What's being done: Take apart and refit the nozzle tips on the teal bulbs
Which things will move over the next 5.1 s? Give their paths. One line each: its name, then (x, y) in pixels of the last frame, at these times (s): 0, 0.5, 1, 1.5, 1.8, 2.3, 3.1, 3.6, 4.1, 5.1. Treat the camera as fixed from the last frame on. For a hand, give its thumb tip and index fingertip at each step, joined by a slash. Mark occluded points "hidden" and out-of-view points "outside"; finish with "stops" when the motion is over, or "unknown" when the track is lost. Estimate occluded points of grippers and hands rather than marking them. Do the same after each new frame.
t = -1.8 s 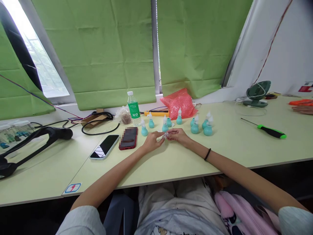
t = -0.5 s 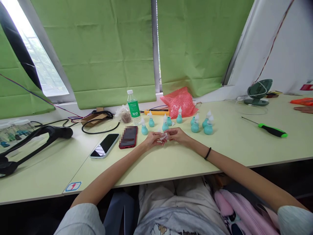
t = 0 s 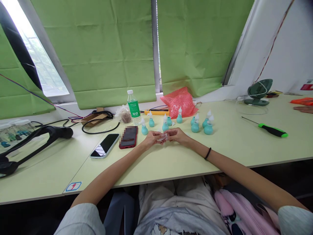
teal rubber bulb: (169, 121) (169, 121) (169, 121) (169, 121) (169, 121) (172, 120) (172, 133) (172, 136) (173, 138) (176, 130)
clear plastic nozzle: (163, 137) (160, 137) (161, 136) (161, 137) (161, 137) (160, 134) (163, 132) (165, 135) (166, 138) (172, 127)
left hand: (165, 135)/(166, 138) (163, 133)/(164, 136) (163, 136)/(161, 133) (161, 131)/(163, 130) (163, 134)/(163, 131) (164, 133)/(162, 130) (165, 133)/(165, 130) (165, 136)/(166, 138) (168, 139)/(164, 143) (161, 132)/(163, 125)
right hand: (167, 139)/(163, 134) (169, 132)/(166, 128) (179, 120)/(178, 120) (168, 120)/(169, 115) (168, 121)/(169, 119) (172, 120)/(174, 119) (170, 135)/(170, 134) (171, 137)/(170, 136) (171, 140)/(171, 141) (170, 130)/(172, 131)

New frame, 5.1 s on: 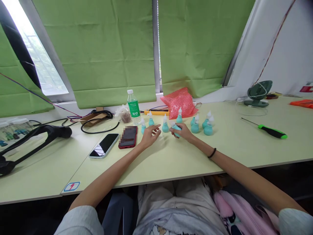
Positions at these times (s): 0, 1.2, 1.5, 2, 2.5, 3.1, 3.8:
teal rubber bulb: (177, 130) (174, 133) (174, 135) (174, 136) (174, 138) (171, 139) (171, 140)
clear plastic nozzle: (172, 127) (169, 131) (168, 134) (166, 135) (165, 138) stops
left hand: (161, 132)/(163, 125) (160, 136)/(162, 136) (161, 135)/(161, 132) (162, 134)/(163, 132) (163, 139)/(165, 136) stops
right hand: (170, 130)/(172, 132) (168, 136)/(172, 137) (170, 137)/(170, 136) (172, 138)/(172, 138) (172, 140)/(171, 139) (171, 141)/(170, 139) (167, 142)/(169, 144)

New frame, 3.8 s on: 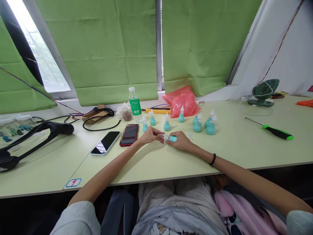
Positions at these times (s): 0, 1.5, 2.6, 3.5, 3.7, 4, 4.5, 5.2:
teal rubber bulb: (173, 138) (169, 135) (155, 131) stops
clear plastic nozzle: (166, 137) (164, 127) (153, 122) stops
clear plastic nozzle: (190, 135) (190, 135) hidden (175, 128) (177, 129) (171, 133) (172, 133) (173, 138)
left hand: (164, 137)/(166, 135) (166, 128)/(166, 130) (154, 125)/(153, 118) (165, 140)/(167, 140) (164, 139)/(167, 139) (167, 140)/(168, 136) (166, 141)/(167, 138) (165, 140)/(165, 136)
right hand: (168, 141)/(170, 142) (166, 136)/(165, 135) (176, 127)/(174, 126) (176, 131)/(174, 123) (177, 130)/(177, 128) (171, 135)/(170, 135) (170, 134)/(168, 132) (174, 141)/(171, 138)

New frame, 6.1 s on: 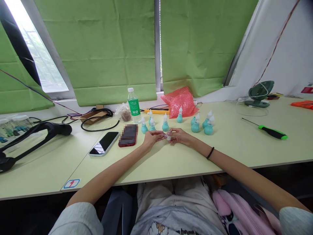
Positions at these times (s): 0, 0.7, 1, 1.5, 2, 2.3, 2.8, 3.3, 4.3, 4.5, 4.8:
left hand: (164, 135)/(164, 133) (165, 136)/(164, 134) (165, 135)/(164, 134) (165, 136)/(167, 134) (164, 138)/(169, 132) (165, 139)/(170, 133) (166, 133)/(167, 131) (167, 139)/(168, 138) (164, 134)/(164, 130) (165, 136)/(165, 132) (166, 135)/(166, 134)
right hand: (168, 134)/(169, 134) (168, 136)/(169, 135) (168, 138)/(169, 135) (168, 136)/(170, 135) (168, 135)/(168, 134) (168, 134)/(167, 134) (167, 136)/(166, 133) (166, 139)/(163, 133) (167, 137)/(166, 130) (168, 138)/(167, 134) (169, 137)/(164, 133)

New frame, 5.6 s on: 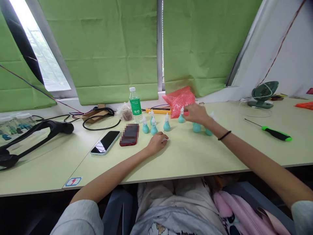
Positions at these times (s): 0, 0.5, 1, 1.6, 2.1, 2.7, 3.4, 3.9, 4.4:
teal rubber bulb: hidden hidden (182, 110) (169, 135) (171, 135) (171, 136) (172, 133) (171, 136) (170, 136)
clear plastic nozzle: (165, 140) (165, 139) (163, 138) (161, 133) (163, 132) (164, 134) (159, 129) (157, 133) (157, 135)
left hand: (166, 141)/(169, 139) (167, 141)/(167, 137) (164, 140)/(163, 137) (163, 134)/(163, 130) (165, 131)/(164, 129) (167, 137)/(167, 133) (161, 129)/(162, 129) (161, 136)/(159, 135) (162, 140)/(160, 138)

